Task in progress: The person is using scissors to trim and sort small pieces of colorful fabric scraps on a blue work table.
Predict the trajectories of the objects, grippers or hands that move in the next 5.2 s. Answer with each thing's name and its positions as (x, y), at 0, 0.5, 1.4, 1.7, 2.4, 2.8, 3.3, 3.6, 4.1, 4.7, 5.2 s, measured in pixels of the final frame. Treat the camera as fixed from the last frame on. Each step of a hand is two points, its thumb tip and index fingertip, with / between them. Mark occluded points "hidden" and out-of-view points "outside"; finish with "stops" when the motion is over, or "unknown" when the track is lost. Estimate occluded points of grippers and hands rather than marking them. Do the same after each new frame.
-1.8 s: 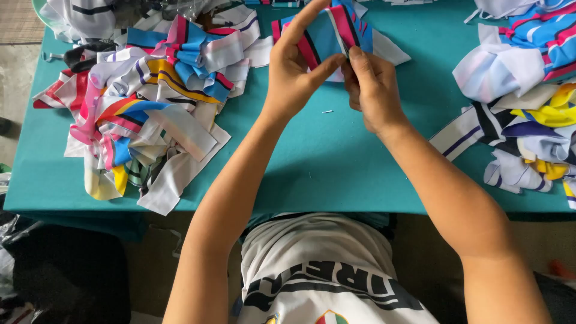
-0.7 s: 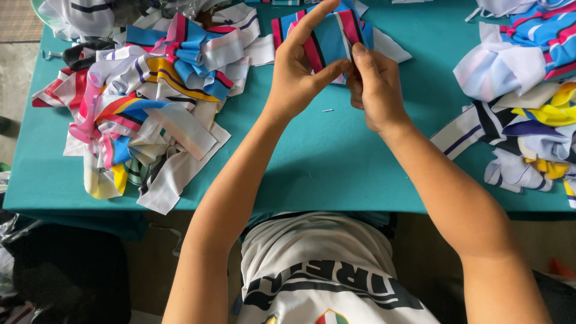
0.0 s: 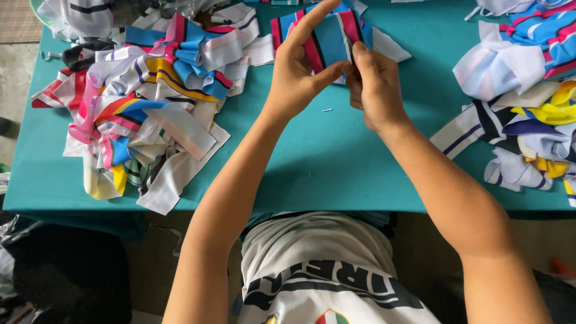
blue fabric piece with pink stripes: (335, 39) (335, 40) (340, 45) (340, 45) (336, 43) (338, 30) (343, 52) (345, 55) (339, 67) (337, 57) (329, 33)
small dark thread scissors: (354, 63) (357, 66) (359, 61) (358, 61) hidden hidden hidden hidden (381, 46) (369, 51) (341, 70)
left hand: (350, 63)/(331, 4) (352, 67)/(330, 5) (355, 76)/(341, 5) (354, 78)/(343, 7) (333, 58)/(327, 13) (271, 17)/outside (308, 57)/(311, 34) (322, 57)/(334, 43) (329, 72)/(340, 64) (337, 71)/(340, 37) (319, 47)/outside
right hand: (358, 47)/(355, 78) (359, 45)/(356, 78) (364, 42)/(359, 76) (363, 42)/(360, 75) (368, 48)/(390, 27) (418, 12)/(415, 16) (424, 8)/(410, 21) (415, 17)/(432, 4) (365, 37)/(369, 48) (371, 44)/(358, 62) (346, 60)/(340, 83)

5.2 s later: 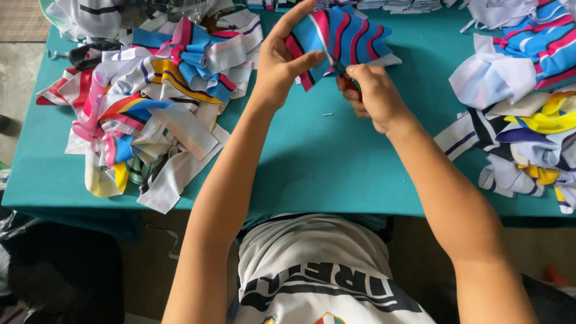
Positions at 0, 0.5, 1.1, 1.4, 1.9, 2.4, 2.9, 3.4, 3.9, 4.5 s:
left hand: (324, 54)/(310, 5) (322, 54)/(309, 6) (313, 50)/(294, 3) (325, 55)/(304, 3) (335, 59)/(314, 5) stops
right hand: (350, 67)/(343, 90) (356, 64)/(358, 89) (355, 63)/(358, 83) (349, 66)/(354, 89) (350, 63)/(350, 86) (351, 62)/(347, 83) (352, 61)/(352, 84) (352, 62)/(346, 83) (352, 62)/(353, 86) (352, 61)/(346, 81)

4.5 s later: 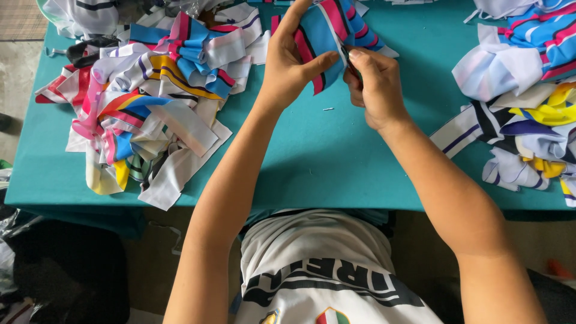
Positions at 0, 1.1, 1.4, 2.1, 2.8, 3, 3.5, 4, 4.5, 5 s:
blue fabric piece with pink stripes: (330, 34) (331, 34) (330, 33) (333, 36) (337, 40) (336, 39) (339, 41) stops
left hand: (338, 53)/outside (338, 56)/outside (336, 53)/outside (340, 58)/outside (346, 62)/outside (343, 60)/outside (347, 64)/outside (349, 68)/(331, 1) (349, 67)/outside (349, 71)/(335, 1)
right hand: (353, 54)/(347, 74) (352, 55)/(349, 76) (354, 54)/(345, 73) (354, 53)/(354, 76) (356, 52)/(355, 76) (356, 52)/(358, 77) stops

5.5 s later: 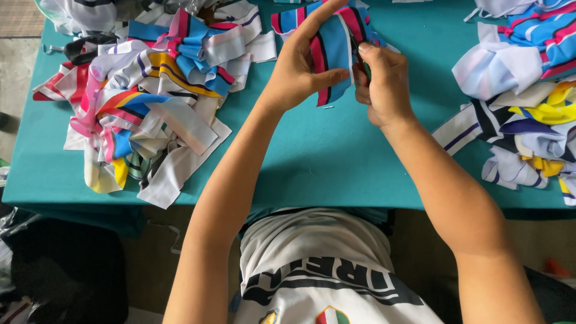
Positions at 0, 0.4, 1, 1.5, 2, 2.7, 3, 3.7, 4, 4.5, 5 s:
blue fabric piece with pink stripes: (342, 45) (344, 48) (343, 47) (344, 49) (342, 49) (328, 53) (331, 40) (326, 53) (345, 31) (330, 52) (335, 47)
small dark thread scissors: (363, 61) (363, 60) (363, 61) (364, 61) (363, 60) (391, 51) (402, 30) (378, 42) (445, 21) (400, 45) (358, 68)
left hand: (350, 73)/(339, 1) (350, 78)/(343, 3) (348, 80)/(346, 5) (348, 82)/(350, 7) (346, 84)/(349, 7) (287, 30)/(286, 9) (279, 29)/(276, 4) (294, 47)/(288, 29) (285, 17)/outside (297, 28)/(308, 13) (324, 51)/outside
right hand: (361, 49)/(364, 75) (363, 48)/(363, 73) (362, 49)/(363, 74) (363, 48)/(366, 77) (362, 47)/(367, 75) (375, 52)/(379, 53) (397, 30)/(398, 30) (370, 40)/(372, 38) (446, 3)/(443, 8) (378, 25)/(364, 44) (357, 62)/(357, 84)

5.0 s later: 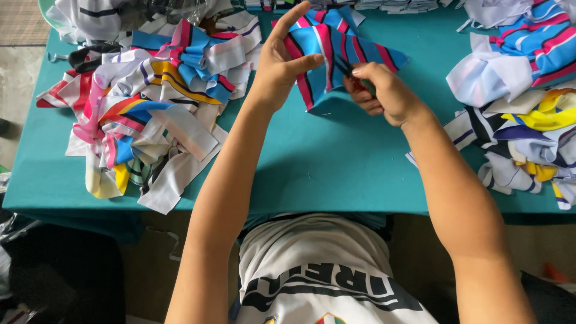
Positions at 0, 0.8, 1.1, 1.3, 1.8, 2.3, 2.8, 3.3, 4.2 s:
left hand: (322, 60)/(306, 7) (334, 63)/outside (335, 61)/outside (334, 60)/(303, 1) (333, 60)/outside (333, 62)/(301, 3) (337, 66)/(304, 4) (343, 70)/(314, 5) (346, 74)/(320, 6)

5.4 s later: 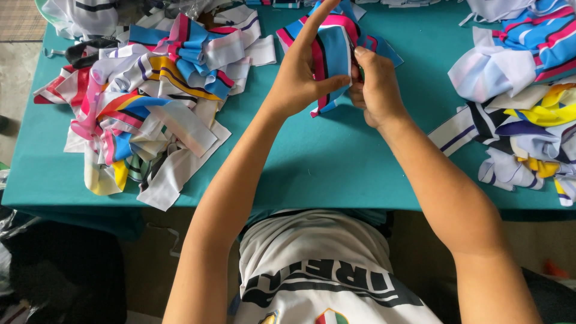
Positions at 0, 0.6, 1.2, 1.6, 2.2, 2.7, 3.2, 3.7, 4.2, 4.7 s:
blue fabric piece with pink stripes: (340, 54) (340, 55) (340, 56) (336, 55) (327, 58) (338, 45) (330, 36) (333, 48) (330, 42) (338, 41)
small dark thread scissors: (358, 66) (360, 66) (358, 68) (362, 64) (395, 47) (420, 34) (397, 42) (375, 50) (372, 52) (339, 76)
left hand: (355, 78)/(333, 3) (356, 81)/(336, 5) (348, 84)/(338, 8) (345, 82)/(331, 5) (274, 28)/(273, 4) (315, 48)/(309, 18) (292, 24)/outside (307, 41)/(314, 10) (304, 47)/(312, 25) (296, 28)/(308, 9)
right hand: (358, 51)/(356, 76) (360, 50)/(357, 78) (354, 52)/(356, 78) (359, 48)/(362, 75) (393, 27)/(393, 36) (407, 20)/(412, 16) (400, 27)/(401, 36) (368, 44)/(369, 44) (362, 50)/(367, 41) (342, 67)/(332, 91)

